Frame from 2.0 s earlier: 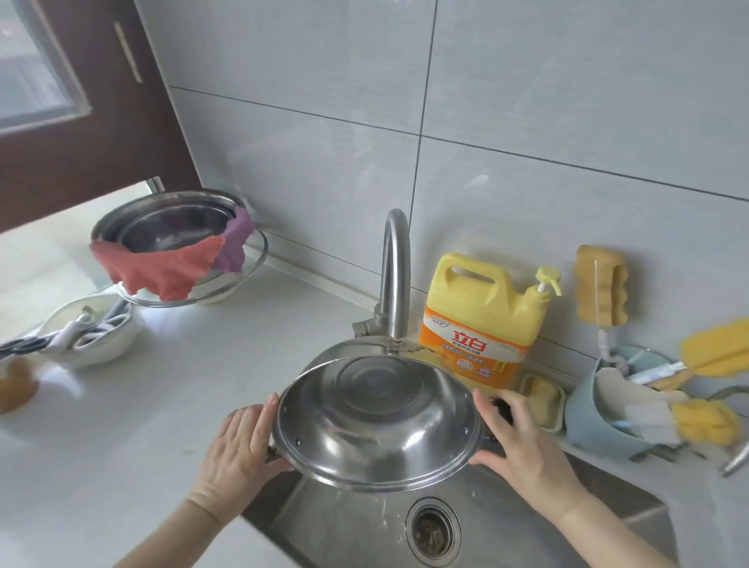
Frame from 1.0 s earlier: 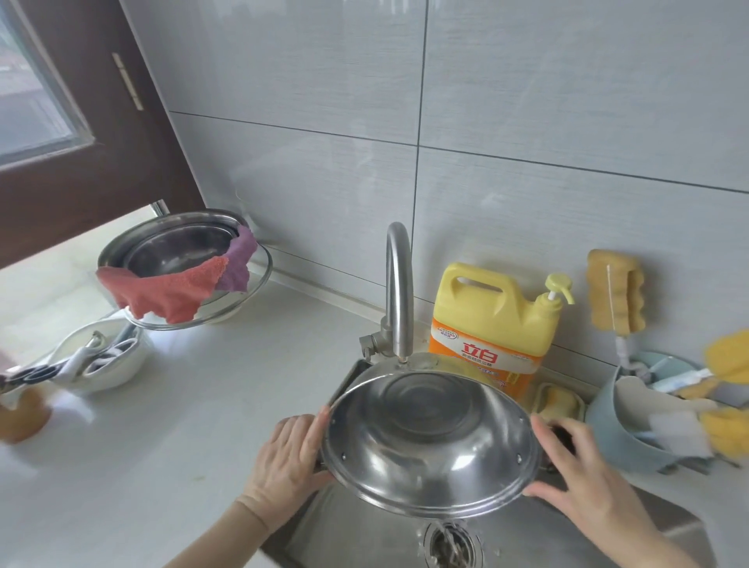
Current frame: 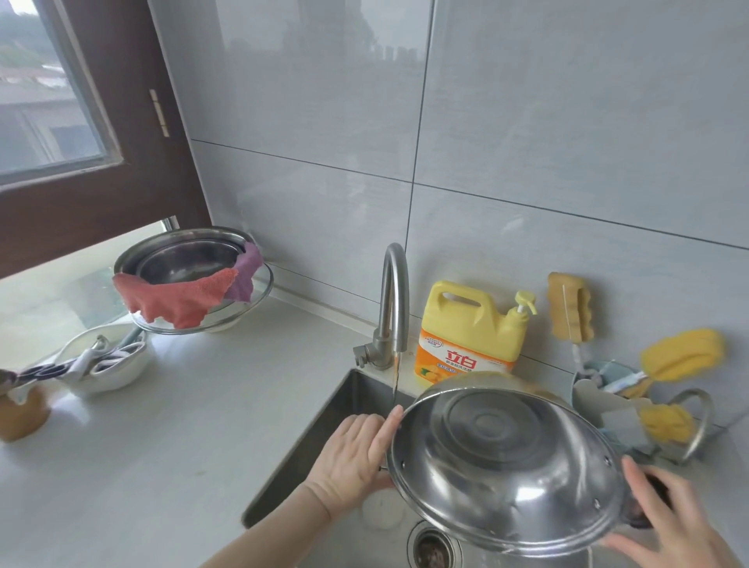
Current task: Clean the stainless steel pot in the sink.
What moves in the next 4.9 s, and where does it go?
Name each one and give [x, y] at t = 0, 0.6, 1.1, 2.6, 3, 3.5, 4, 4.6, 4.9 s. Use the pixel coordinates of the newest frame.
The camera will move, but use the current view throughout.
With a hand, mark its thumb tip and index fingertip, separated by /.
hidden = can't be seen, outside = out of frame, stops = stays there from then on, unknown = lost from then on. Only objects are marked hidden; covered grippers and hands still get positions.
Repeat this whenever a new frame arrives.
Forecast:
stainless steel pot with black handles: [504, 464] [354, 430] [440, 433] [492, 450] [362, 432] [427, 433] [432, 431] [422, 436] [473, 449]
left hand: [409, 470]/[392, 397] [285, 465]/[257, 405] [367, 448]/[344, 392] [394, 445]/[372, 372] [295, 459]/[265, 399] [357, 454]/[331, 395] [360, 448]/[341, 386] [349, 464]/[330, 391] [385, 474]/[395, 376]
right hand: [590, 513]/[593, 460] [446, 481]/[438, 384] [534, 527]/[524, 399] [569, 509]/[588, 439] [453, 485]/[449, 387] [515, 512]/[515, 396] [520, 515]/[520, 399] [509, 515]/[505, 403] [558, 510]/[560, 403]

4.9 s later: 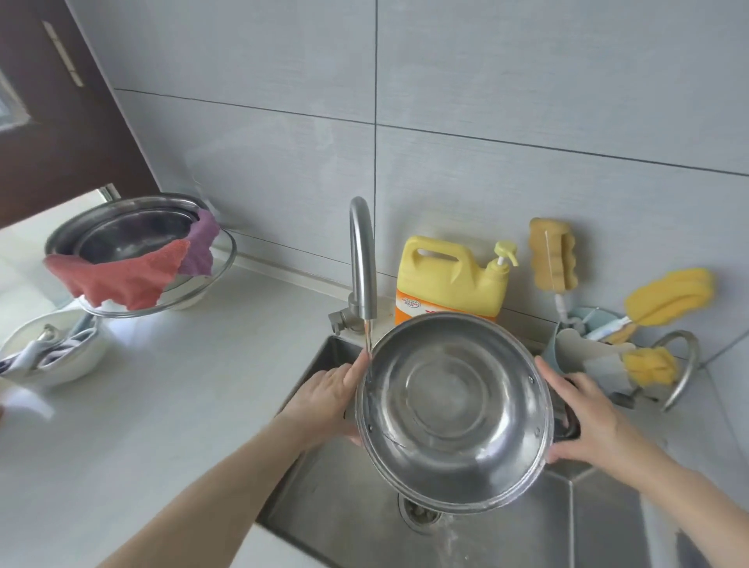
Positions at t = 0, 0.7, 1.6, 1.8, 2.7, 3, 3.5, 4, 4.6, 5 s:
stainless steel pot with black handles: [454, 411] [376, 460] [407, 458] [381, 435] [452, 370] [481, 373] [472, 477] [456, 512] stops
left hand: [366, 442]/[369, 343] [280, 440]/[328, 374] [298, 464]/[351, 380] [289, 442]/[332, 341] [340, 380]/[308, 344] [358, 380]/[331, 343] [384, 498]/[399, 399] [380, 511]/[406, 433] [356, 444]/[347, 420] [352, 320]/[353, 336]
right hand: [541, 462]/[542, 358] [476, 511]/[443, 420] [517, 497]/[471, 392] [460, 504]/[464, 393] [571, 428]/[599, 393] [608, 434]/[643, 399] [556, 543]/[563, 449] [522, 560]/[526, 479] [525, 561]/[525, 478] [524, 566]/[520, 484]

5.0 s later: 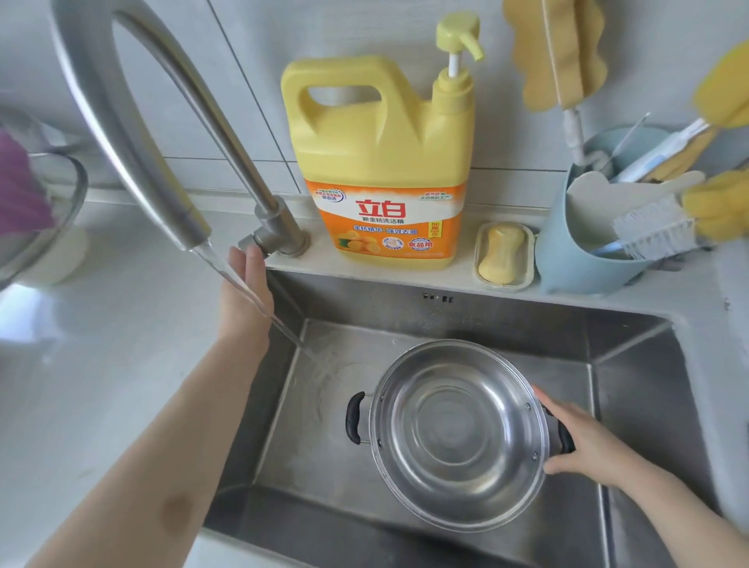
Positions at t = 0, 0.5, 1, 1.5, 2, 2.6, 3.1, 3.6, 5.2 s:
stainless steel pot with black handles: [458, 434] [458, 434] [451, 437] [416, 437] [411, 299] hidden hidden [532, 248] hidden
left hand: [254, 244]/[264, 266] [376, 422]/[353, 353] [372, 466]/[377, 370] [321, 494]/[304, 367] [146, 465]/outside unknown
right hand: [543, 476]/[530, 386] [542, 472]/[532, 385] [532, 496]/[530, 395] [527, 531]/[532, 391] unknown

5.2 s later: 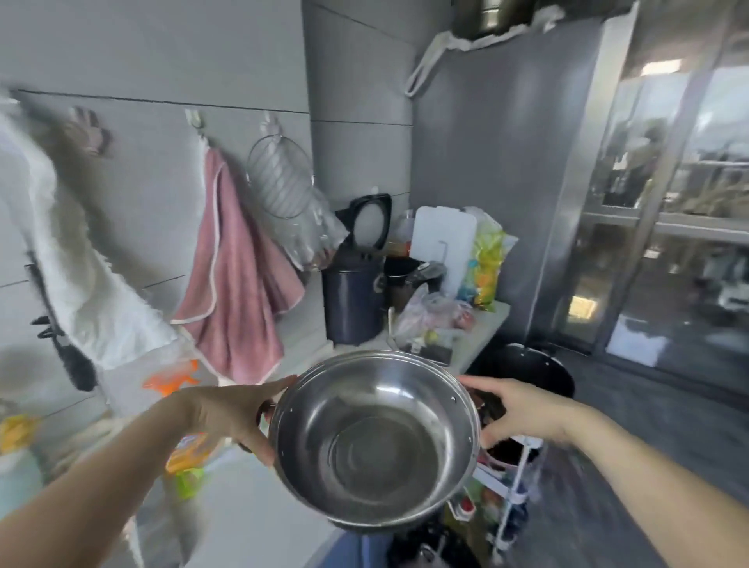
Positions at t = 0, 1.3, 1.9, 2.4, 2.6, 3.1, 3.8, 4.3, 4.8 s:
stainless steel pot with black handles: [376, 440] outside outside outside outside outside outside hidden hidden
left hand: [260, 490]/[308, 397] outside outside outside outside outside outside unknown
right hand: [477, 449]/[448, 377] outside outside outside outside outside outside unknown

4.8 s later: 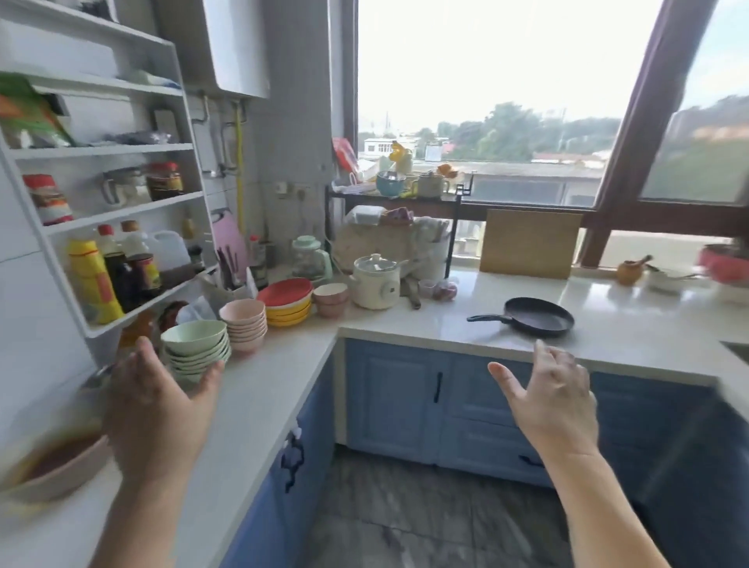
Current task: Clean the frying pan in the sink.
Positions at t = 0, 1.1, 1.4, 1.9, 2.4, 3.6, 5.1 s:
black frying pan: [537, 316] [537, 316] [537, 316] [537, 316] [541, 313] [716, 315] outside
left hand: [212, 372]/[141, 358] [504, 258]/[475, 243] [521, 269]/[495, 254] [530, 312]/[509, 290] [532, 321]/[506, 299] [670, 308]/[697, 293] outside
right hand: [494, 364]/[544, 344] [644, 277]/[680, 275] [622, 280]/[645, 278] [571, 310]/[580, 293] [575, 318]/[561, 296] [734, 333]/outside outside

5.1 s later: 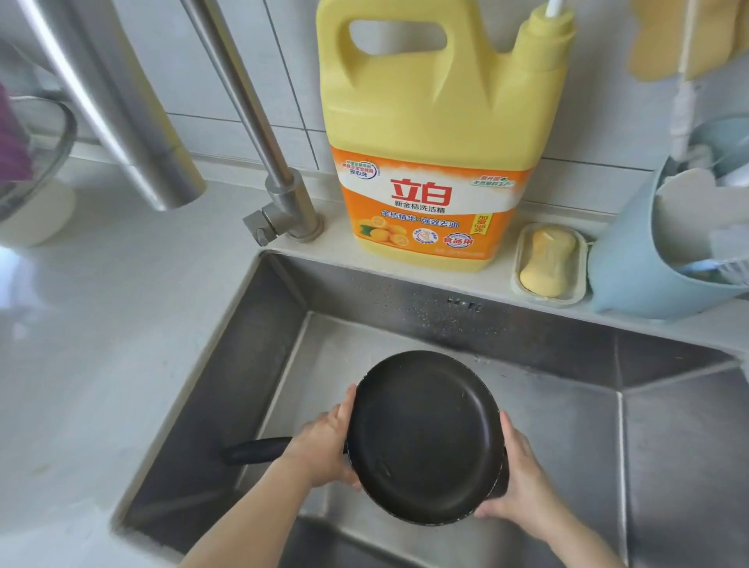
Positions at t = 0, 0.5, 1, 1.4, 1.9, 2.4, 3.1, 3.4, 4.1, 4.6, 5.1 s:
black frying pan: [425, 437] [421, 435] [419, 432] [419, 431] [417, 430] [421, 425] [324, 401] [359, 383] [337, 334] [389, 356] [399, 373]
left hand: [362, 485]/[353, 380] [299, 281]/[254, 256] [251, 240]/[248, 248] [260, 242]/[262, 251] [354, 484]/[337, 393] [351, 469]/[348, 358] [205, 493]/[197, 322] [246, 511]/[247, 357] [241, 423]/[170, 268] [316, 445]/[203, 333] [290, 460]/[269, 295]
right hand: [469, 518]/[504, 406] [469, 512]/[498, 396] [467, 503]/[496, 392] [467, 502]/[495, 392] [467, 500]/[495, 393] [493, 510]/[493, 389] [414, 528]/[442, 345] [479, 496]/[460, 241] [417, 451]/[474, 257] [490, 457]/[551, 303] [490, 523]/[523, 311]

